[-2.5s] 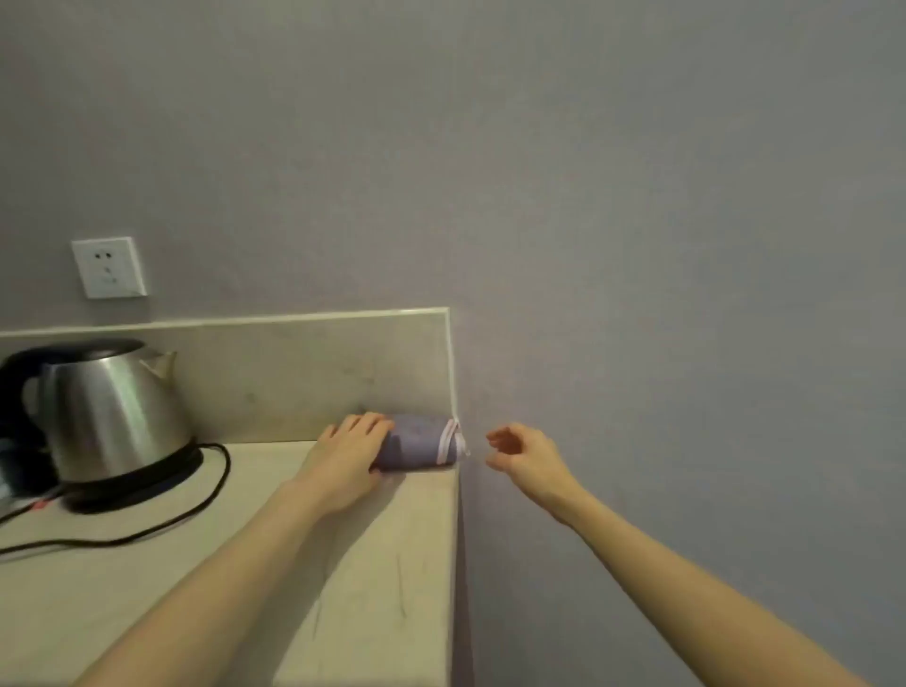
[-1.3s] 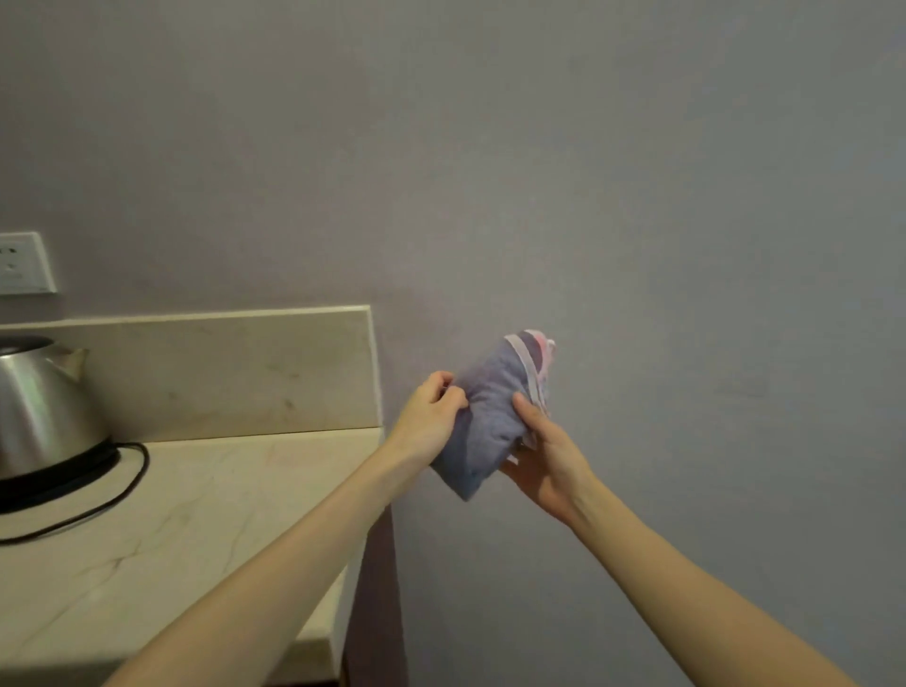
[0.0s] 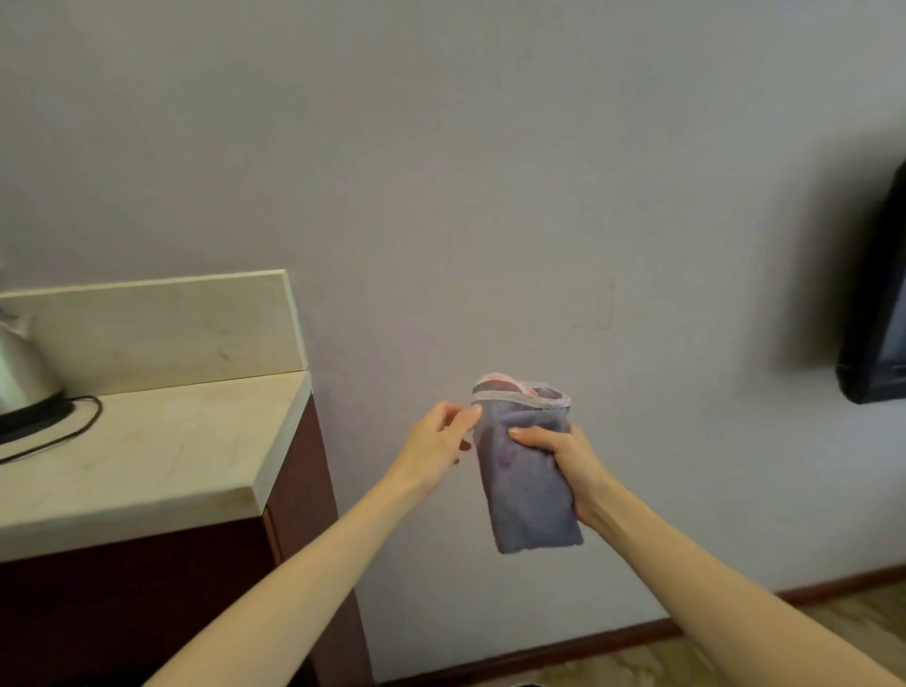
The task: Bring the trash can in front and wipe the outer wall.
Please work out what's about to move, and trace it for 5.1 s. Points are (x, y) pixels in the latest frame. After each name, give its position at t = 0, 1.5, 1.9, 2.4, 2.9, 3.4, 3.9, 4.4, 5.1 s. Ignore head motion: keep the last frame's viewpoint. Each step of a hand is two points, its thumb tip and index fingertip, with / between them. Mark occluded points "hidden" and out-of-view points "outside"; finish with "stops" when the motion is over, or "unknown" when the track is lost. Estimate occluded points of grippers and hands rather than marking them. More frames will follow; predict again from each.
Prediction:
purple rag: (527, 467) (577, 587) (586, 628) outside outside outside outside outside outside
left hand: (474, 406)/(475, 420) (481, 548)/(483, 548) (497, 613)/(500, 609) outside outside outside outside outside outside
right hand: (511, 434)/(507, 414) (563, 557)/(567, 549) (574, 600)/(579, 592) outside outside outside outside outside outside

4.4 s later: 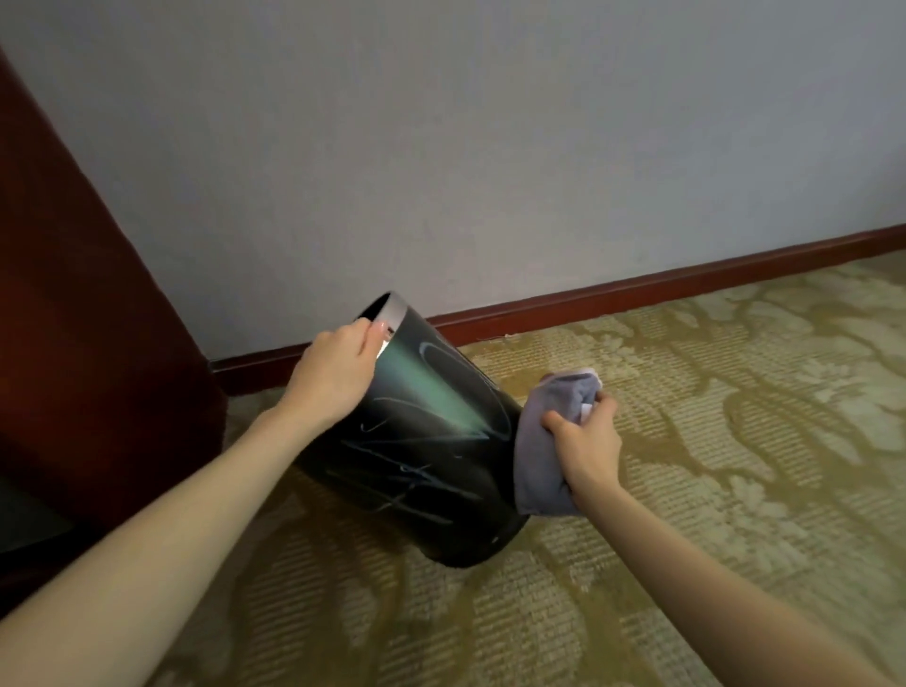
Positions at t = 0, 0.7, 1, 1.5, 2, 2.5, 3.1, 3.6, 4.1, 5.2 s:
purple rag: (552, 443) (513, 405) (515, 402) (498, 411) (508, 393) (443, 398) (475, 366) (477, 377) (492, 386) (467, 364)
black trash can with silver rim: (413, 436) (406, 432) (411, 432) (403, 425) (418, 431) (385, 431) (400, 429) (406, 425) (422, 419) (429, 422)
left hand: (385, 317)/(371, 355) (369, 326)/(356, 362) (369, 321)/(346, 368) (373, 310)/(344, 349) (366, 322)/(350, 369) (318, 317)/(311, 363) (343, 328)/(339, 375) (364, 311)/(358, 347) (407, 309)/(391, 345) (394, 300)/(376, 337)
right hand: (551, 411)/(594, 390) (504, 376)/(512, 384) (513, 375)/(514, 380) (488, 396)/(505, 376) (494, 363)/(506, 367) (424, 396)/(452, 357) (457, 335)/(467, 336) (478, 368)/(488, 361) (492, 366)/(501, 365) (472, 346)/(485, 339)

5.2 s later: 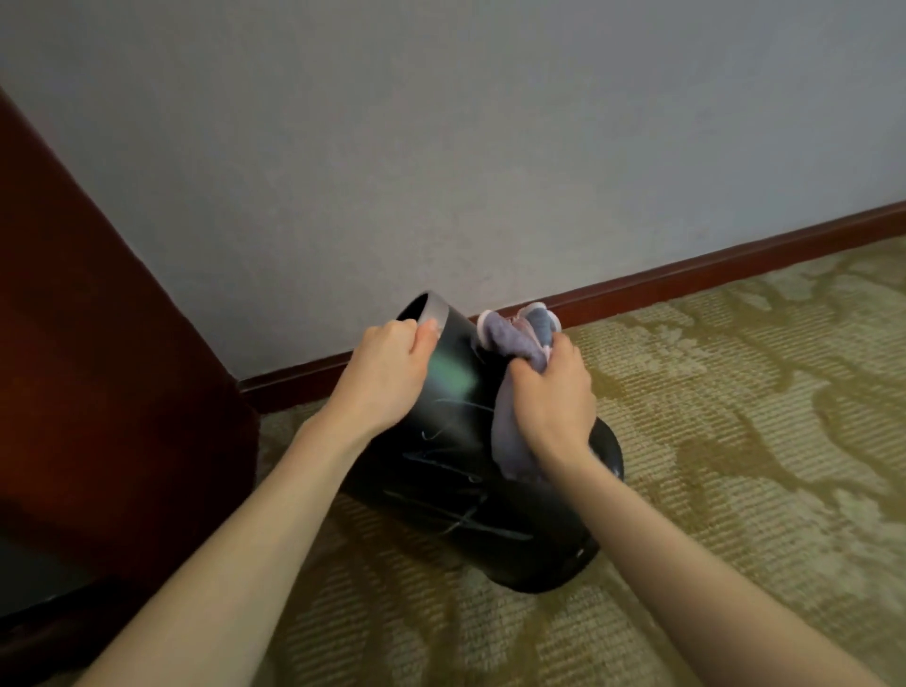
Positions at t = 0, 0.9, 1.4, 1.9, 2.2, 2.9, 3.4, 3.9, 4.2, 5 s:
purple rag: (517, 382) (494, 394) (510, 362) (481, 373) (467, 365) (511, 339) (499, 365) (487, 341) (491, 364) (588, 431)
left hand: (427, 313)/(410, 361) (423, 330)/(399, 375) (441, 348)/(423, 394) (433, 335)/(421, 383) (422, 345)/(414, 388) (467, 352)/(455, 398) (465, 341)/(466, 383) (437, 341)/(420, 386) (423, 328)/(406, 376) (452, 326)/(428, 365)
right hand: (522, 361)/(535, 350) (489, 385)/(520, 350) (492, 318)/(506, 324) (481, 357)/(511, 323) (472, 335)/(478, 325) (514, 297)/(515, 309) (504, 346)/(512, 327) (482, 295)/(488, 308) (489, 351)/(502, 342) (600, 407)/(604, 405)

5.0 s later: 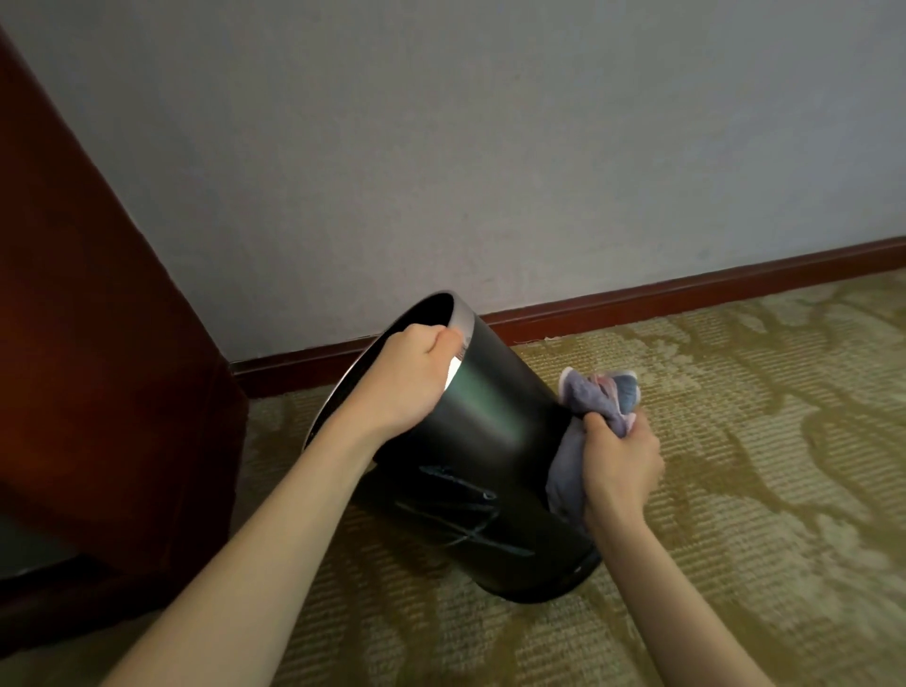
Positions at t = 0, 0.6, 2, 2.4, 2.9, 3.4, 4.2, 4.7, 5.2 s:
purple rag: (585, 439) (522, 373) (706, 554) (734, 576) (712, 587) (678, 567) (505, 446) (502, 399) (490, 369)
black trash can with silver rim: (459, 448) (470, 440) (555, 492) (612, 525) (607, 529) (501, 489) (374, 444) (392, 409) (388, 414)
left hand: (459, 324)/(433, 361) (458, 312)/(454, 352) (703, 432)/(670, 449) (728, 539)/(683, 503) (592, 555)/(540, 541) (552, 509)/(507, 509) (315, 379)/(303, 449) (324, 333)/(314, 386) (287, 353)/(284, 410)
right hand: (598, 416)/(603, 415) (519, 365)/(534, 356) (709, 510)/(708, 528) (736, 523)/(741, 543) (717, 545)/(716, 560) (689, 525)/(689, 536) (498, 453)/(522, 408) (501, 380)/(508, 378) (480, 339)/(486, 343)

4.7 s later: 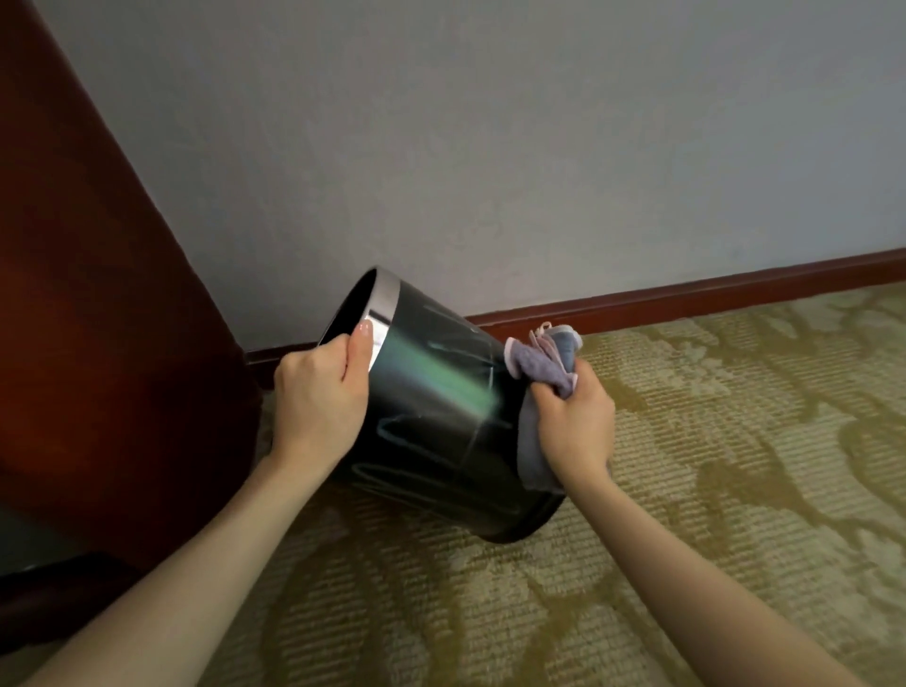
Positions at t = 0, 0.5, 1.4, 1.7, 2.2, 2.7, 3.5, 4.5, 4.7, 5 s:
purple rag: (541, 399) (525, 367) (501, 364) (501, 343) (511, 355) (531, 360) (512, 358) (444, 338) (433, 326) (440, 310)
black trash can with silver rim: (432, 408) (428, 413) (428, 402) (437, 398) (438, 395) (453, 395) (449, 392) (439, 394) (430, 389) (419, 395)
left hand: (362, 323)/(350, 380) (322, 344)/(317, 405) (363, 310)/(349, 372) (374, 317)/(354, 381) (393, 299)/(372, 353) (439, 308)/(408, 357) (432, 297)/(403, 352) (386, 299)/(369, 356) (378, 299)/(363, 353) (388, 309)/(368, 364)
right hand: (540, 379)/(547, 377) (516, 336)/(521, 339) (487, 349)/(495, 328) (485, 306)/(489, 312) (521, 331)/(526, 327) (539, 334)/(543, 337) (513, 339)/(532, 330) (423, 341)/(450, 299) (431, 315)/(443, 292) (446, 270)/(446, 276)

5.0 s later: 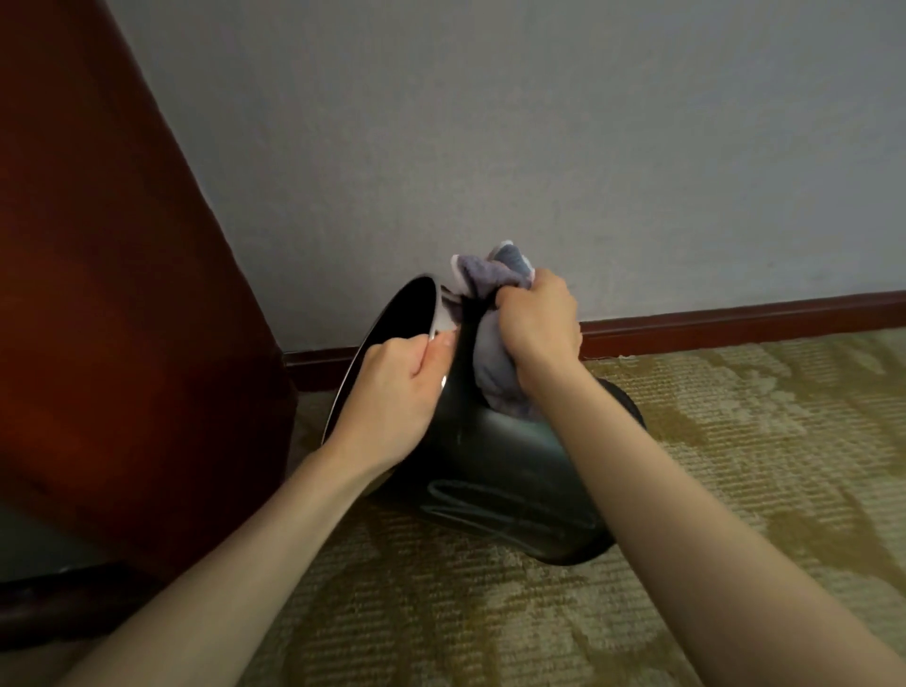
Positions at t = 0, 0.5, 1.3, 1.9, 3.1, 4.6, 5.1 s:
purple rag: (498, 329) (525, 330) (513, 338) (585, 368) (828, 613) (795, 644) (707, 548)
black trash can with silver rim: (477, 428) (475, 440) (496, 433) (507, 436) (632, 475) (645, 619) (543, 513)
left hand: (447, 329)/(424, 391) (466, 365)/(444, 425) (476, 342)/(470, 405) (486, 351)/(469, 422) (755, 422)/(720, 456) (764, 569)/(709, 592) (565, 380)/(524, 428)
right hand: (509, 286)/(508, 291) (533, 289)/(522, 291) (529, 307)/(521, 299) (583, 336)/(588, 343) (821, 555)/(841, 580) (797, 585)/(814, 602) (721, 503)/(735, 517)

